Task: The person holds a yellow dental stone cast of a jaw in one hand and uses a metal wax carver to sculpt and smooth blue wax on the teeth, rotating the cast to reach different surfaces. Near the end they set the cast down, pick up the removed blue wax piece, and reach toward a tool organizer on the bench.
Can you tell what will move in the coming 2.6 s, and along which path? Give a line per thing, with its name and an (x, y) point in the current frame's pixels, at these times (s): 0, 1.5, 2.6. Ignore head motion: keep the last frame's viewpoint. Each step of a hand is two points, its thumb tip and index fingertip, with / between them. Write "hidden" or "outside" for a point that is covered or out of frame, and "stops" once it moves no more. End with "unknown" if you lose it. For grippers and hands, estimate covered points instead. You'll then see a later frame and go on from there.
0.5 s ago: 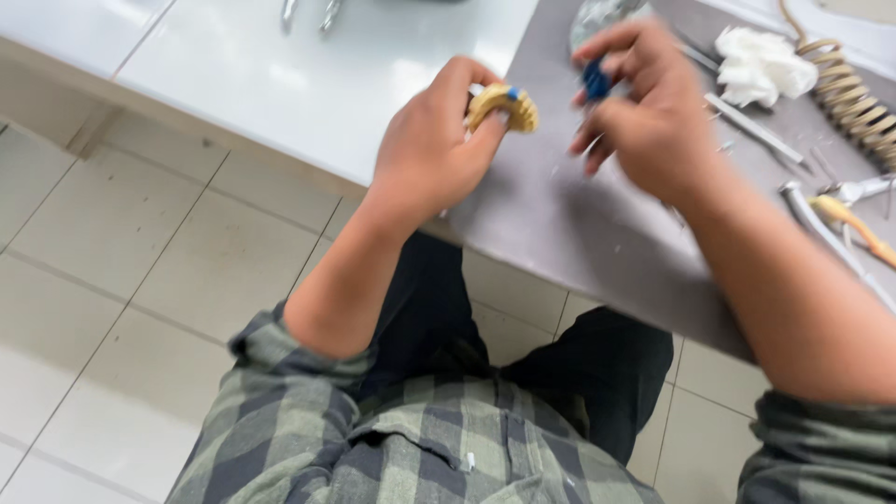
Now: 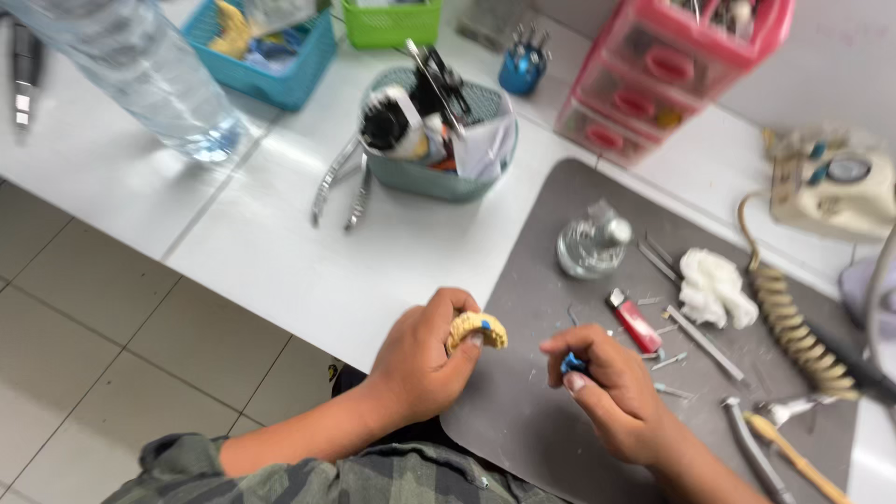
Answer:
yellow dental stone cast: (477, 329) outside outside
small blue bur holder: (574, 365) outside hidden
left hand: (471, 339)/(467, 312) outside outside
right hand: (572, 383)/(552, 358) outside outside

